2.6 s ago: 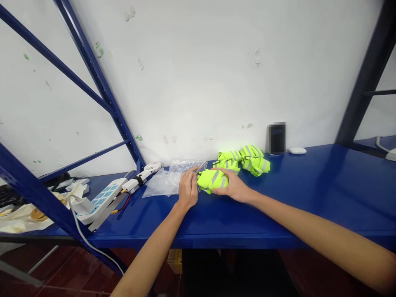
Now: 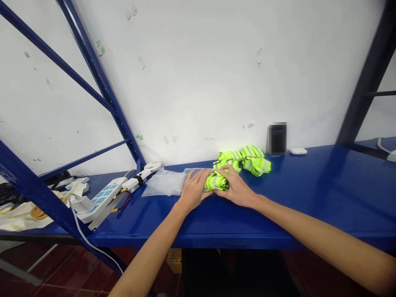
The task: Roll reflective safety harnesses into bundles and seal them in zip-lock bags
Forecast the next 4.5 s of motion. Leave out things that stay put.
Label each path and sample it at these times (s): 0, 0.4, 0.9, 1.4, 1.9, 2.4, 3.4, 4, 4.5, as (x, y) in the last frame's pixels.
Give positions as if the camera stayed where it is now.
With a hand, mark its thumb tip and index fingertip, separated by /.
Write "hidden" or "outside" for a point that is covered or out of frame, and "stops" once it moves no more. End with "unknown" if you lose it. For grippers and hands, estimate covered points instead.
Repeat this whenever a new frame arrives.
neon yellow reflective harness: (215, 181) (214, 183) (212, 185) (212, 187) (210, 189) (198, 183) (210, 232) (215, 230) (214, 225)
clear zip-lock bag: (194, 177) (194, 178) (195, 181) (196, 183) (195, 185) (198, 184) (210, 226) (213, 227) (212, 223)
left hand: (214, 191)/(212, 171) (209, 191)/(210, 172) (208, 193)/(210, 175) (212, 194)/(212, 176) (210, 196)/(212, 177) (214, 193)/(220, 181) (208, 173)/(205, 184) (214, 182)/(213, 189) (214, 194)/(207, 195)
right hand: (216, 190)/(212, 171) (216, 194)/(210, 172) (220, 194)/(210, 175) (219, 193)/(209, 181) (219, 194)/(211, 181) (218, 190)/(213, 194) (218, 181)/(227, 202) (222, 195)/(228, 197) (222, 200)/(223, 200)

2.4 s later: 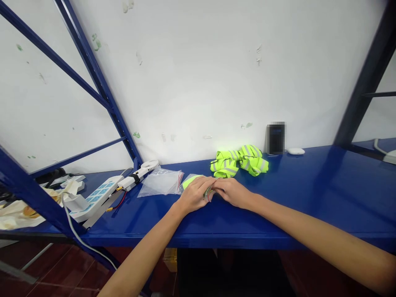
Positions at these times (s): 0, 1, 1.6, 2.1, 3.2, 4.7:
neon yellow reflective harness: (194, 182) (206, 232) (211, 230) (210, 225) (212, 216) (211, 213)
clear zip-lock bag: (194, 183) (205, 226) (209, 227) (208, 222) (210, 214) (210, 210)
left hand: (211, 193)/(217, 181) (204, 172)/(202, 183) (211, 181)/(209, 188) (210, 194)/(203, 195) (211, 184)/(211, 173) (211, 179)/(212, 176)
right hand: (215, 190)/(210, 194) (214, 181)/(223, 202) (218, 195)/(224, 197) (219, 199)/(220, 200) (215, 188)/(215, 186) (213, 185)/(214, 187)

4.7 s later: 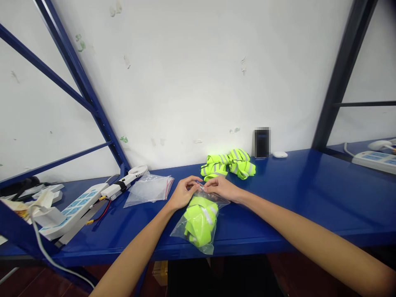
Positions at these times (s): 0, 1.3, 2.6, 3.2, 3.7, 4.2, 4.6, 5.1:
neon yellow reflective harness: (200, 221) (201, 221) (196, 218) (172, 165) stops
clear zip-lock bag: (199, 218) (199, 218) (195, 213) (175, 164) stops
neon yellow reflective harness: (214, 171) (214, 171) (214, 171) (214, 171) (212, 173) (206, 179) (205, 189) (206, 195)
clear zip-lock bag: (149, 190) (149, 190) (149, 190) (149, 190) (141, 194) (143, 200) (146, 199) (146, 199)
left hand: (201, 185)/(202, 182) (204, 188)/(204, 192) (186, 175)/(193, 178) (161, 174)/(167, 173) (171, 178)/(173, 174) (187, 181)/(193, 177) (193, 187)/(198, 180) (197, 191)/(201, 176)
right hand: (202, 191)/(204, 193) (203, 191)/(208, 192) (217, 183)/(217, 196) (184, 161)/(180, 162) (207, 161)/(203, 161) (214, 181)/(205, 170) (214, 189)/(205, 181) (214, 190)/(205, 181)

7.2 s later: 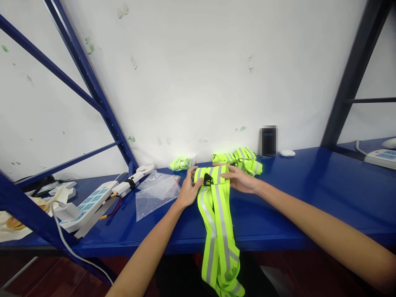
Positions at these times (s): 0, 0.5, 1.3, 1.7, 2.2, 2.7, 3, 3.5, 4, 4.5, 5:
neon yellow reflective harness: (217, 216) (225, 217) (227, 219) (228, 220) (227, 220) (228, 221) (224, 214) (221, 215) (221, 215) (220, 217) (217, 216)
left hand: (203, 179)/(199, 167) (201, 175)/(200, 180) (209, 189)/(208, 184) (204, 187)/(207, 183) (206, 184)/(205, 174) (209, 184)/(206, 175) (214, 174)/(210, 171) (215, 175)/(211, 171) (215, 175)/(213, 173) (214, 178)/(210, 171) (212, 174)/(209, 171)
right hand: (221, 176)/(214, 166) (216, 181)/(211, 178) (217, 179)/(217, 178) (216, 183)/(210, 175) (215, 182)/(212, 169) (215, 183)/(212, 177) (219, 171)/(214, 165) (223, 173)/(215, 159) (221, 174)/(214, 158) (222, 178)/(214, 163) (215, 177)/(211, 162)

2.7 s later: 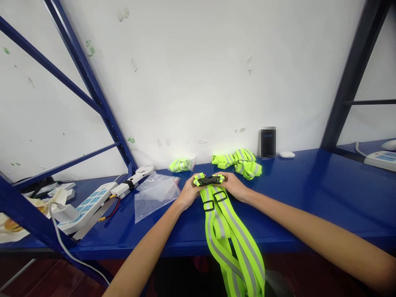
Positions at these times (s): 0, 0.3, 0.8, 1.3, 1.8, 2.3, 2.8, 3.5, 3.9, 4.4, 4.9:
neon yellow reflective harness: (227, 224) (223, 217) (221, 218) (221, 218) (219, 220) (217, 219) (217, 217) (216, 216) (216, 214) (216, 216) (216, 218)
left hand: (207, 186)/(205, 176) (213, 176)/(208, 173) (214, 176)/(210, 173) (214, 177)/(212, 174) (213, 180)/(209, 173) (210, 176)/(207, 173) (206, 172)/(207, 172) (213, 177)/(213, 176) (214, 176)/(215, 175) (214, 179)/(213, 177) (214, 180)/(214, 180)
right hand: (214, 185)/(210, 178) (218, 173)/(213, 166) (222, 174)/(214, 160) (220, 175)/(213, 160) (221, 179)/(213, 165) (213, 178)/(210, 164) (215, 174)/(213, 161) (215, 175)/(213, 160) (217, 172)/(217, 158) (217, 173)/(216, 162) (218, 174)/(215, 162)

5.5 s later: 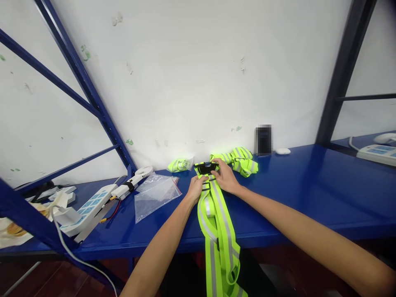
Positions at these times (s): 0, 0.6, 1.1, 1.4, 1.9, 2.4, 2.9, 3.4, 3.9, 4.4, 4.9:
left hand: (210, 176)/(210, 177) (203, 169)/(211, 176) (206, 170)/(207, 173) (208, 172)/(206, 169) (206, 177)/(204, 170) (209, 178)/(210, 174) (208, 176)/(208, 175) (213, 179)/(212, 175) (214, 182)/(211, 176) (212, 183)/(212, 175) (210, 176)/(212, 181)
right hand: (215, 172)/(211, 163) (216, 175)/(212, 173) (215, 170)/(214, 162) (213, 174)/(212, 165) (214, 171)/(214, 161) stops

